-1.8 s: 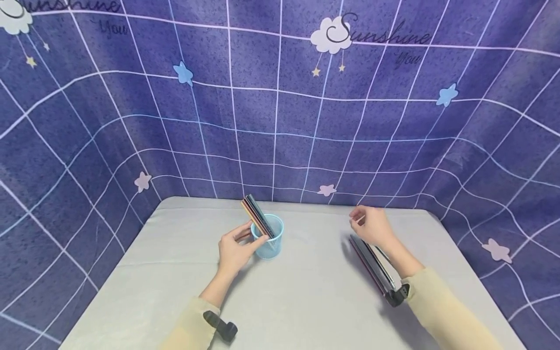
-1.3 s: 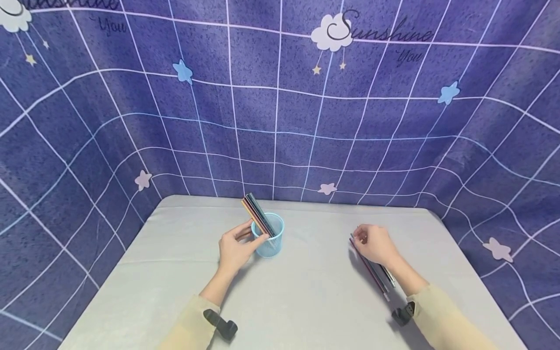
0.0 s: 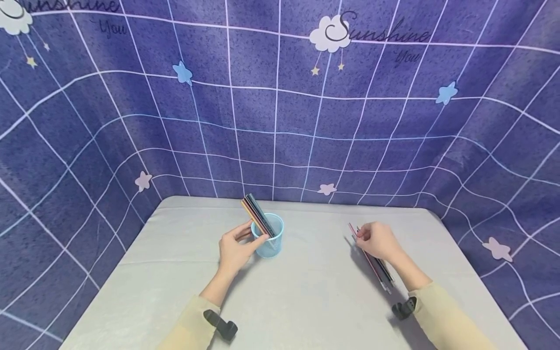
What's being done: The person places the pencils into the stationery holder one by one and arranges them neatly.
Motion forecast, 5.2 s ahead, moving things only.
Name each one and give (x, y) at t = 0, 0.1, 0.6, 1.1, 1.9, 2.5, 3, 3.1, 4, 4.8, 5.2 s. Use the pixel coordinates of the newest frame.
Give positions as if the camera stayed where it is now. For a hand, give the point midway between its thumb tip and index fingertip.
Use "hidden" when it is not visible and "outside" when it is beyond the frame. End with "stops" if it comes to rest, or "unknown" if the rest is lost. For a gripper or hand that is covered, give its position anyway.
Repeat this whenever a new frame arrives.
red pencil: (367, 256) (364, 250) (341, 212) (311, 190) (276, 214) (267, 223) (260, 224) stops
right hand: (352, 239) (352, 233) (337, 198) (312, 183) (273, 207) (259, 216) (248, 216) (247, 216) (335, 211) (362, 244) (360, 257)

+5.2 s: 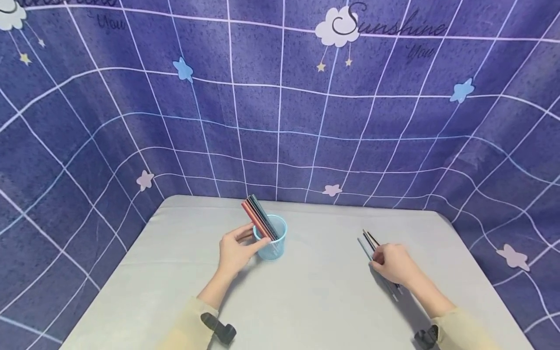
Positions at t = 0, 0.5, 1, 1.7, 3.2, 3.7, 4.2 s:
teal pencil: (377, 266) (371, 258) (366, 223) (332, 186) (266, 221) stops
right hand: (366, 261) (363, 252) (360, 221) (328, 188) (263, 221) (260, 220) (289, 203)

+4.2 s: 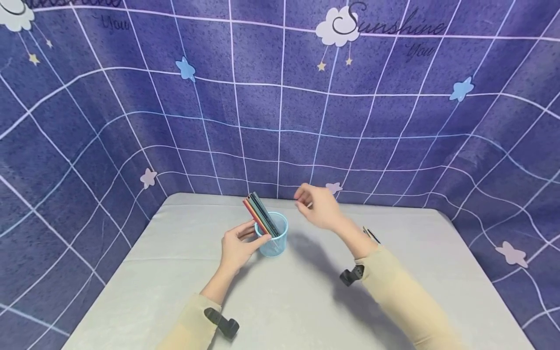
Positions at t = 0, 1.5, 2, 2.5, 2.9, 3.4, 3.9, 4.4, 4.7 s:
black pencil: (382, 259) (382, 259) (382, 260) (379, 260) (378, 238) (354, 192) (307, 185) (282, 211) (278, 219)
right hand: (290, 201) (369, 238) (371, 252) (369, 255) (368, 231) (350, 193) (303, 186) (279, 208) (274, 216)

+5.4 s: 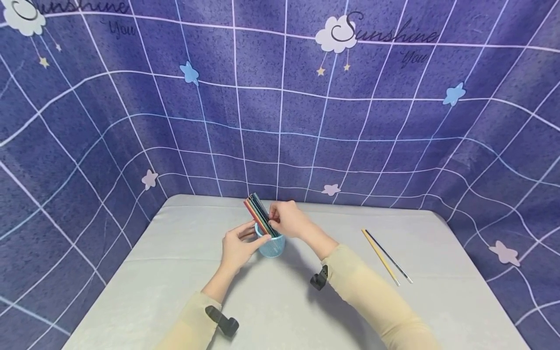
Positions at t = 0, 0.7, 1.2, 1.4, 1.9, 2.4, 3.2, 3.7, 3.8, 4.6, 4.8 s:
yellow pencil: (381, 258) (381, 258) (381, 258) (381, 258) (381, 258) (381, 258) (379, 256) (367, 216) (364, 210) (309, 180) (293, 184)
right hand: (266, 219) (295, 189) (337, 185) (353, 191) (373, 216) (372, 241) (372, 249) (360, 212) (357, 207) (304, 184) (288, 187)

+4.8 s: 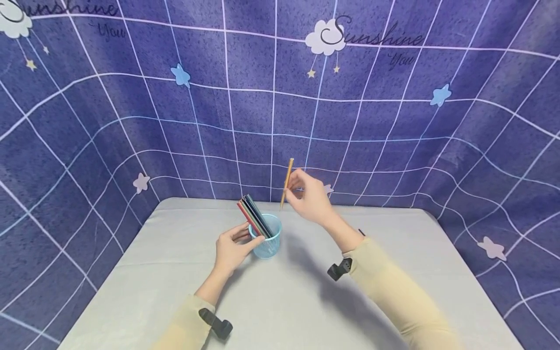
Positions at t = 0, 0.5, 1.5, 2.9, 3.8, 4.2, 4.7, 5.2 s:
yellow pencil: (286, 185) (272, 209) (259, 221) stops
dark blue pencil: (382, 255) (382, 255) (382, 255) (382, 255) (381, 255) (376, 246) (339, 206) (292, 198)
right hand: (281, 188) (268, 211) (265, 212) (359, 224) (368, 245) (364, 235) (333, 200) (289, 195)

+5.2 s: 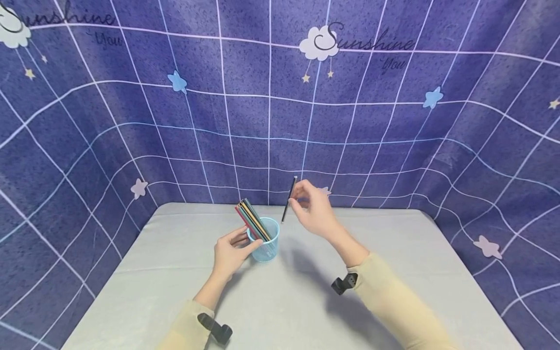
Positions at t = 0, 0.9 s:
dark blue pencil: (289, 200) (268, 218)
right hand: (286, 198) (263, 214)

